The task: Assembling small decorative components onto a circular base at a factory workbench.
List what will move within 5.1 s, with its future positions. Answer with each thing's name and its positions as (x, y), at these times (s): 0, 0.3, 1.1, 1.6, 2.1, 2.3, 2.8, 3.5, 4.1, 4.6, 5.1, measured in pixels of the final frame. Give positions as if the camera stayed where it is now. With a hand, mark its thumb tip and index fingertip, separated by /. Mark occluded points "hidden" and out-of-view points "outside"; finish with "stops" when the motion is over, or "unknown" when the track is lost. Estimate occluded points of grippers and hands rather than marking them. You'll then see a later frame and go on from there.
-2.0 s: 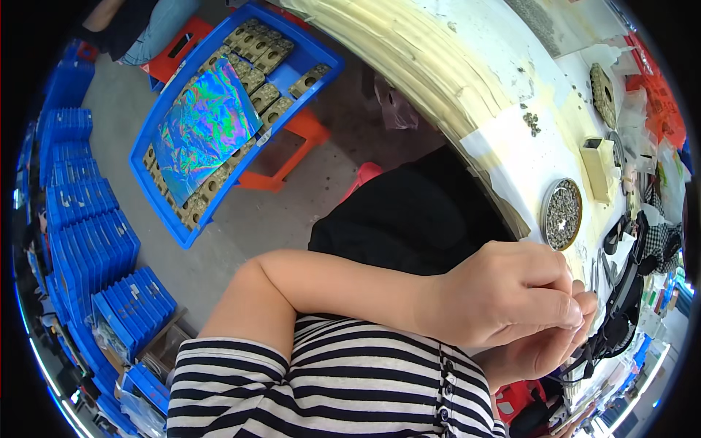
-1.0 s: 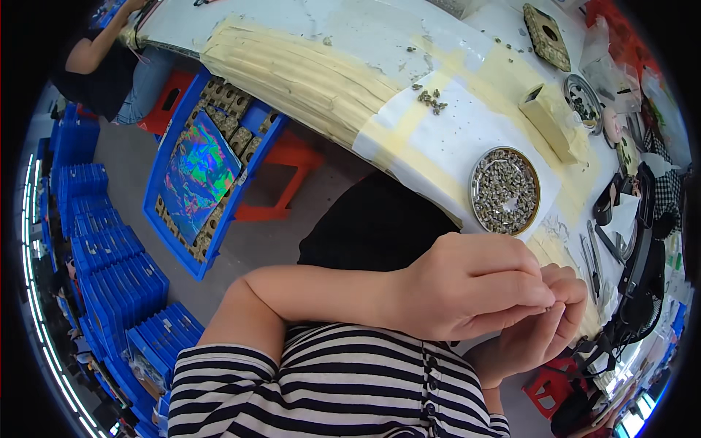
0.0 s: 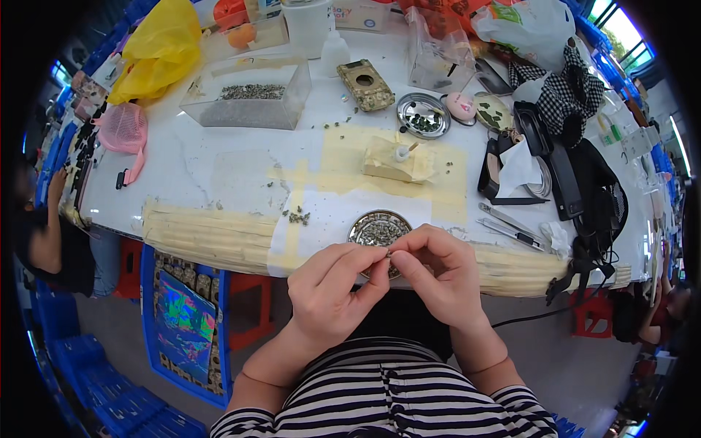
tiny camouflage component: (389, 253) (385, 248) (387, 247) (390, 243) (386, 245) (384, 247) (388, 237) (392, 246) (393, 245) (390, 238) (388, 238)
left hand: (380, 258)/(379, 249) (379, 254)/(376, 244) (378, 254)/(377, 244) (379, 255)/(381, 240) (375, 253)/(379, 241) (376, 256)/(380, 244) (375, 247)/(378, 231) (382, 253)/(387, 235) (380, 249)/(386, 233) (375, 243)/(380, 231) (378, 245)/(378, 230)
right hand: (394, 257)/(392, 250) (394, 253)/(395, 242) (396, 258)/(393, 241) (396, 248)/(399, 234) (394, 253)/(393, 237) (395, 256)/(393, 236) (397, 244)/(395, 224) (396, 253)/(392, 244) (393, 254)/(399, 243) (394, 247)/(398, 237) (393, 246)/(396, 230)

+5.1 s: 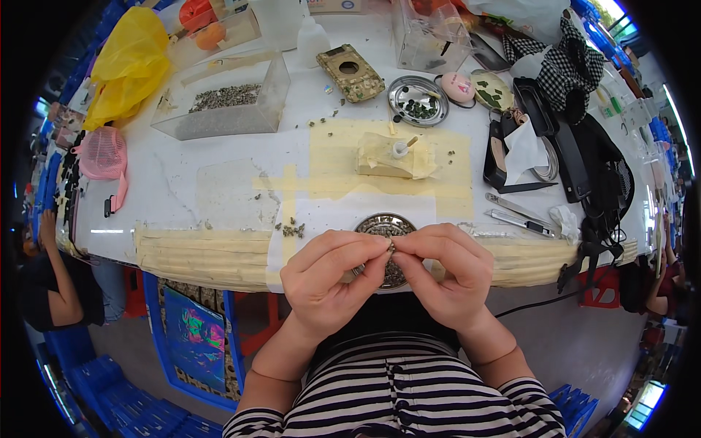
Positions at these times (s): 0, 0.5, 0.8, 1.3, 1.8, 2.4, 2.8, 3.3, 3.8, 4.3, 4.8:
tiny camouflage component: (391, 246) (387, 245) (387, 243) (388, 248) (389, 249) (401, 257) hidden hidden hidden hidden hidden
tiny camouflage component: hidden hidden hidden hidden hidden hidden hidden hidden hidden (395, 266) (386, 251)
left hand: (380, 253)/(380, 240) (377, 251)/(376, 238) (377, 249)/(376, 236) (377, 252)/(380, 236) (378, 255)/(382, 239) (387, 264)/(395, 252) (368, 286)/(347, 262) (279, 224)/(270, 214) (333, 261)/(325, 252) (385, 281)/(383, 259) (376, 257)/(376, 240)
right hand: (397, 253)/(399, 239) (404, 246)/(405, 229) (398, 251)/(394, 238) (392, 258)/(390, 244) (395, 254)/(403, 236) (439, 234)/(441, 219) (411, 277)/(423, 232) (394, 290)/(409, 208) (396, 280)/(392, 255) (398, 267)/(402, 259) (395, 259)/(399, 247)

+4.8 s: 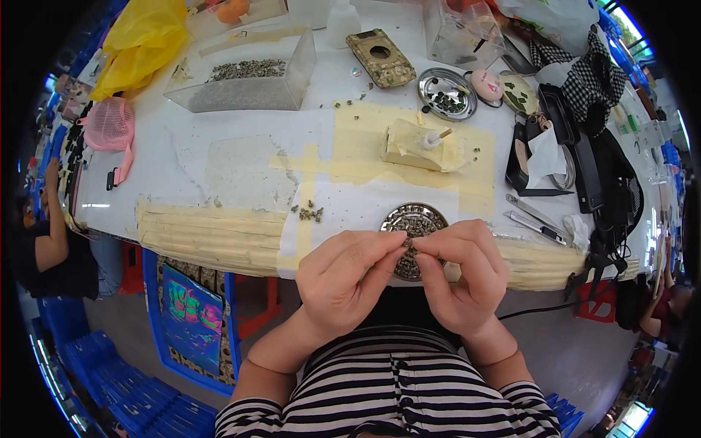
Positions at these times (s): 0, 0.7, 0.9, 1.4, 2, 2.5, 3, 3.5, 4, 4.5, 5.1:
tiny camouflage component: (409, 243) (410, 250) (412, 254) (413, 263) (410, 260) (410, 261) (413, 257) (413, 254) (408, 249) stops
left hand: (396, 248)/(400, 231) (397, 254)/(404, 239) (400, 256)/(408, 241) (400, 262)/(407, 251) (383, 273)/(404, 248) (386, 268)/(406, 248) (402, 260)/(409, 245) (404, 258)/(407, 242) (391, 259)/(402, 243) stops
right hand: (416, 252)/(423, 240) (414, 256)/(419, 245) (418, 258)/(415, 256) (419, 266)/(413, 259) (417, 262)/(421, 255) (415, 265)/(418, 257) (417, 260)/(417, 253) (420, 255)/(418, 251) (415, 253)/(416, 239) stops

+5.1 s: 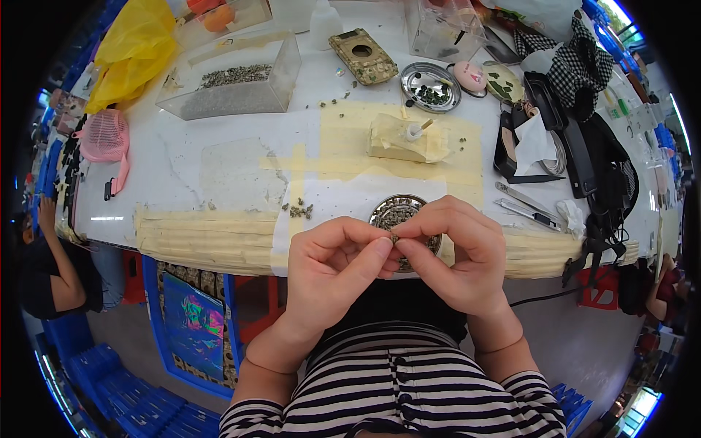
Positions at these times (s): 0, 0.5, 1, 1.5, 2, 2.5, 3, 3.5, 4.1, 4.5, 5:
tiny camouflage component: (394, 237) (394, 237) (396, 238) (394, 238) (392, 242) (398, 254) (398, 247) (396, 240) (393, 241) (393, 241) (398, 233)
right hand: (406, 241)/(401, 228) (405, 242)/(404, 230) (405, 243)/(406, 233) (402, 242)/(401, 226) (400, 245)/(400, 231) (402, 256)/(408, 245) (401, 248)/(406, 243) (401, 250)/(402, 231) (399, 252)/(396, 234) (400, 252)/(396, 234) (406, 244)/(403, 226)

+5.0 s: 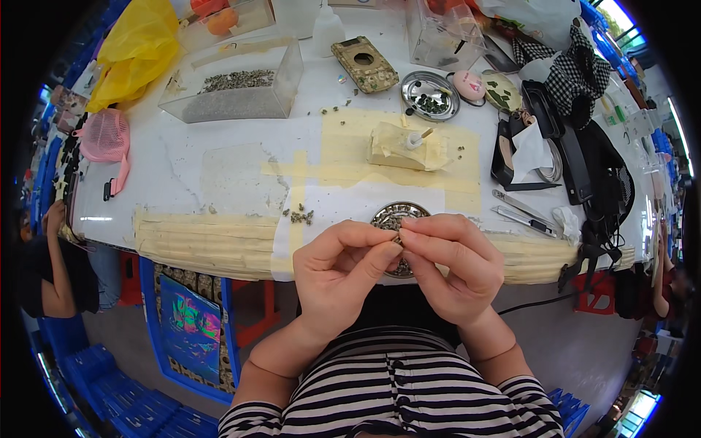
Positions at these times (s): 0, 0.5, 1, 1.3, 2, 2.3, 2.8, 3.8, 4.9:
tiny camouflage component: (398, 239) (401, 244) (404, 245) (407, 255) (406, 261) (406, 263) (406, 251) stops
left hand: (391, 251)/(389, 233) (386, 255)/(392, 240) (390, 256)/(395, 243) (393, 261)/(398, 252) (395, 264)/(398, 256) (397, 261)/(395, 257) (395, 255)/(396, 250) (395, 256)/(398, 250) (393, 250)/(395, 244)
right hand: (405, 250)/(402, 233) (404, 250)/(406, 233) (408, 250)/(411, 239) (408, 262)/(409, 246) (407, 271)/(413, 254) (408, 270)/(414, 258) (408, 257)/(411, 245) (410, 261)/(410, 245) (410, 253)/(415, 244)

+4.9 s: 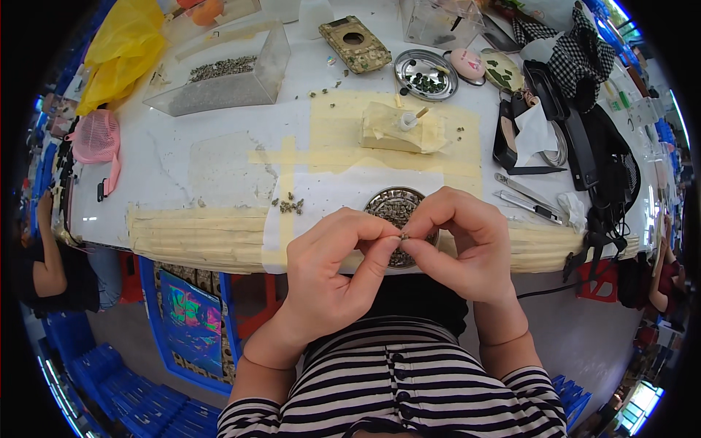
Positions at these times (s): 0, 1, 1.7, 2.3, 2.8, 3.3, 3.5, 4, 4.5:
left hand: (389, 240)/(390, 233) (388, 252)/(390, 244) (388, 255)/(394, 235) (388, 245)/(395, 227) (392, 250)/(393, 230) (380, 242)/(383, 224) (379, 244)/(386, 223) (387, 247)/(393, 228) (390, 248)/(393, 230)

